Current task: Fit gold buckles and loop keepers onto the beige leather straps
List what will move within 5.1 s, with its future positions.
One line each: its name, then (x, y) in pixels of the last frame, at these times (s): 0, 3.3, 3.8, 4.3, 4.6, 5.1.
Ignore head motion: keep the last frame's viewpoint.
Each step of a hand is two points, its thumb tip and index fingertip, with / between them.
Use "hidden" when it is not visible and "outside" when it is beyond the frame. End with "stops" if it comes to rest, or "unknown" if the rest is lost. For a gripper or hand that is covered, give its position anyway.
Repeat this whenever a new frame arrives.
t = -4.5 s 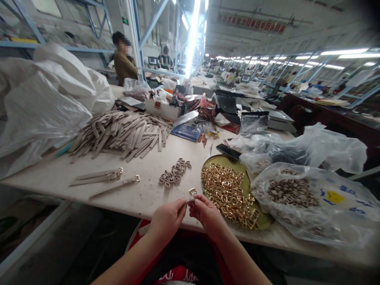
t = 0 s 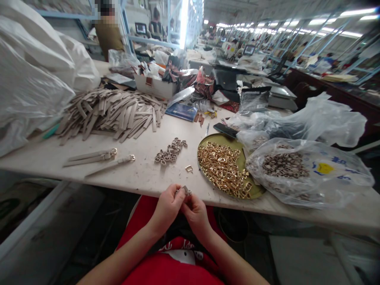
beige loop keeper: (188, 192) hidden hidden hidden (185, 198) (184, 200)

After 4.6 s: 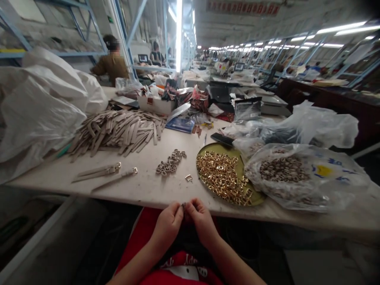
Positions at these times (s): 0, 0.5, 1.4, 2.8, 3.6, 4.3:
beige leather strap: (183, 207) (182, 210) (183, 212) (186, 229) (186, 223) (187, 217)
beige loop keeper: (185, 206) (184, 208) (185, 210) (188, 228) (188, 221) (189, 216)
left hand: (182, 207)/(182, 217) (184, 210)/(186, 218) (182, 210)/(182, 222) (191, 231)/(190, 238) (191, 223)/(188, 231) (189, 217)/(187, 227)
right hand: (186, 203)/(188, 209) (185, 209)/(185, 212) (188, 208)/(187, 212) (188, 229)/(197, 239) (188, 218)/(191, 230) (192, 211)/(191, 212)

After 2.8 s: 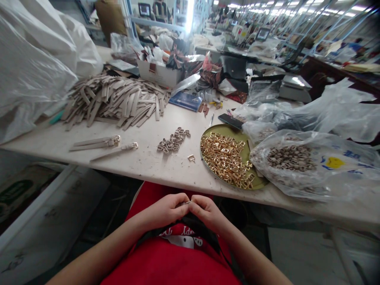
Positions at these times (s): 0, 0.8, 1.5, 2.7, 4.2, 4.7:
beige leather strap: (186, 204) (187, 199) (188, 194) (171, 178) hidden hidden
beige loop keeper: (188, 203) (189, 197) (190, 192) (220, 166) hidden hidden
left hand: (192, 207)/(190, 213) (192, 200)/(188, 206) (191, 194)/(187, 202) (173, 179)/(170, 190) unknown
right hand: (189, 205)/(197, 214) (190, 195)/(192, 206) (194, 189)/(192, 190) (227, 161)/(226, 168) unknown

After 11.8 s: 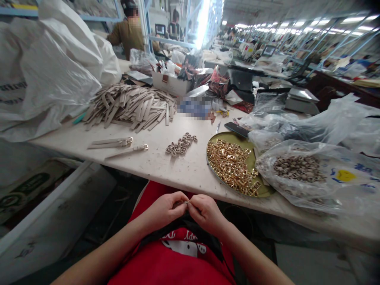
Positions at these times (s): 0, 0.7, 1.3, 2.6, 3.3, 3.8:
beige leather strap: (183, 203) (186, 202) (185, 196) (178, 215) stops
gold buckle: hidden (184, 202) (185, 196) (175, 215) (176, 216) hidden
beige loop keeper: (187, 203) (188, 202) (187, 194) (179, 215) stops
left hand: (185, 207)/(190, 208) (186, 204)/(187, 205) (184, 197)/(181, 202) (178, 216)/(176, 216) (180, 214)/(179, 218) (179, 215)/(178, 220)
right hand: (188, 206)/(196, 217) (198, 196)/(202, 208) (193, 192)/(190, 189) (183, 214)/(182, 211) (179, 214)/(184, 217) (180, 217)/(184, 219)

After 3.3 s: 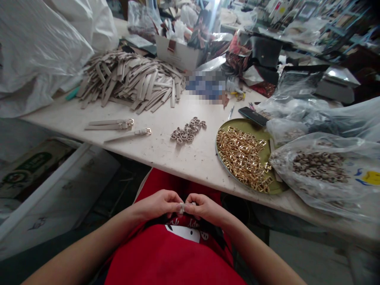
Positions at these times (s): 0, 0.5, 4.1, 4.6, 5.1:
beige leather strap: (183, 207) (184, 209) hidden (121, 135) (121, 135)
gold buckle: (180, 208) hidden hidden (138, 128) (138, 128)
beige leather strap: hidden hidden hidden (134, 59) (194, 140)
left hand: (185, 208)/(183, 210) (184, 208)/(182, 212) (105, 100)/(116, 105) (121, 55)/(123, 59) (183, 139)/(182, 138)

